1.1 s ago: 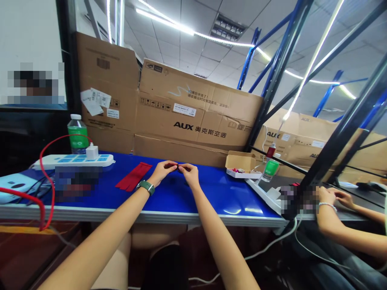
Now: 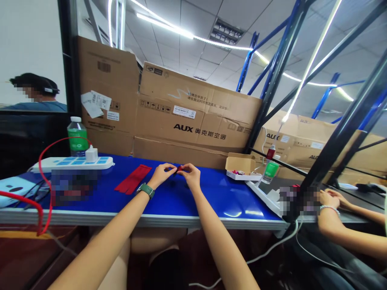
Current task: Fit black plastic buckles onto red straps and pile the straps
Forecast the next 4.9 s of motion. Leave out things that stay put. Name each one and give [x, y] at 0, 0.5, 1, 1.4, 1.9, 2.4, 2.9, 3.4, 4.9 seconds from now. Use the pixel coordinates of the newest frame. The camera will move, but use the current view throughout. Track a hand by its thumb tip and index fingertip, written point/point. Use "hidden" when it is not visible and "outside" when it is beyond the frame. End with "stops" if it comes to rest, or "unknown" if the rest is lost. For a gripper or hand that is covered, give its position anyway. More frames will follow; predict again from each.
red strap with black buckle: [180, 168] [177, 169] [175, 167] [176, 170] [172, 170] [171, 172] [192, 169] [201, 175] [200, 176]
red strap: [137, 180] [137, 180] [137, 180] [137, 180] [137, 180] [137, 180] [137, 180] [155, 181] [173, 178]
left hand: [177, 169]/[176, 169] [174, 167]/[174, 169] [174, 165]/[175, 165] [173, 171]/[173, 165] [172, 170]/[172, 165] [166, 169]/[169, 165] [165, 170]/[164, 166] [166, 174]/[171, 170] unknown
right hand: [179, 169]/[182, 168] [176, 173]/[178, 165] [180, 170]/[179, 166] [176, 174]/[176, 169] [173, 173]/[174, 171] [170, 177]/[170, 173] [189, 171]/[191, 167] [202, 176]/[201, 172] [177, 179]/[176, 180]

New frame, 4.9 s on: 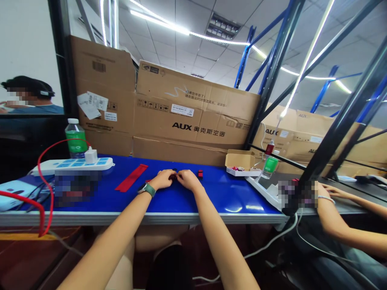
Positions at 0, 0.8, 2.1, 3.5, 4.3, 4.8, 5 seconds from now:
right hand: [177, 177]/[176, 179] [172, 177]/[174, 176] [180, 169]/[178, 169] [181, 165]/[182, 167] [182, 168]/[181, 166] [179, 172]/[180, 167] [179, 174]/[181, 169]

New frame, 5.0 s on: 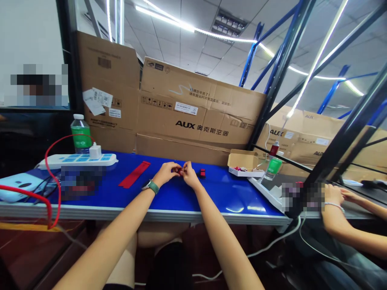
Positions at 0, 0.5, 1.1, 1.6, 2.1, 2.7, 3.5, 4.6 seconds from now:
red strap: [180, 171] [181, 167] [176, 164] [184, 166] [180, 168] [180, 167] [178, 172] [165, 179]
left hand: [180, 174]/[182, 169] [180, 167]/[182, 164] [173, 162]/[171, 158] [180, 171]/[181, 161] [180, 172]/[178, 169] [181, 171]/[180, 168] [170, 170]/[173, 170] [182, 182]/[183, 180]
right hand: [182, 172]/[184, 167] [181, 167]/[187, 164] [179, 168]/[180, 161] [182, 167]/[183, 164] [186, 168]/[186, 163] [182, 170]/[181, 167] [175, 176]/[177, 171] [191, 194]/[190, 188]

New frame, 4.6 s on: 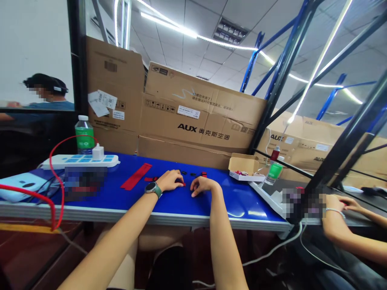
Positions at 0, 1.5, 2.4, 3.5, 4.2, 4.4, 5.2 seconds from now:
red strap: [166, 181] [183, 176] [185, 180] [185, 182] [183, 182] [184, 179] [178, 168]
black plastic buckle: [193, 175] [193, 175] [193, 175] [193, 175] [193, 173] [186, 173] [184, 169]
left hand: [183, 185]/[184, 183] [184, 176]/[181, 175] [183, 181]/[185, 175] [181, 183]/[180, 180] [179, 184]/[180, 180] [179, 178]/[180, 175] [181, 169]/[181, 166]
right hand: [192, 197]/[191, 191] [184, 174]/[186, 171] [189, 175]/[190, 173] [199, 173]/[198, 172] [194, 172]/[194, 172] [189, 172]/[187, 172] [186, 170]/[184, 171]

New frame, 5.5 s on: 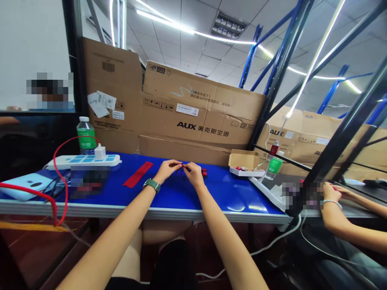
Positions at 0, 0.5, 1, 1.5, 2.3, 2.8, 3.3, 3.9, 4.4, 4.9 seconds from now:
left hand: [182, 166]/[182, 164] [183, 169]/[181, 164] [184, 170]/[179, 164] [182, 170]/[183, 164] [183, 172]/[182, 168] [184, 169]/[181, 162] [182, 164]/[179, 158] [180, 162]/[177, 158] [181, 163]/[176, 164] [183, 166]/[182, 162]
right hand: [185, 167]/[182, 168] [184, 168]/[183, 169] [184, 168]/[181, 168] [186, 165]/[186, 166] [188, 163]/[188, 161] [186, 165]/[182, 161] [190, 162]/[186, 156] [185, 165]/[182, 163] stops

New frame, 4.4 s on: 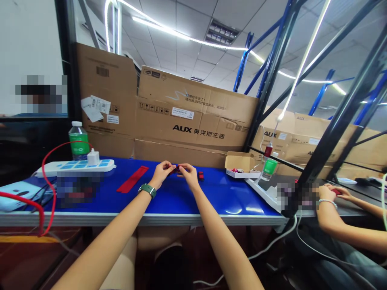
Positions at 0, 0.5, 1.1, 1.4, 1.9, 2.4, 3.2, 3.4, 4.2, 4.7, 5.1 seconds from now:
left hand: [176, 166]/[172, 168] [178, 169]/[178, 165] [178, 171]/[177, 169] [178, 171]/[178, 170] [179, 174]/[177, 168] [180, 172]/[178, 168] [178, 171]/[178, 169] [179, 172]/[178, 170] [174, 169]/[178, 170] [180, 173]/[178, 166] [173, 167]/[173, 168]

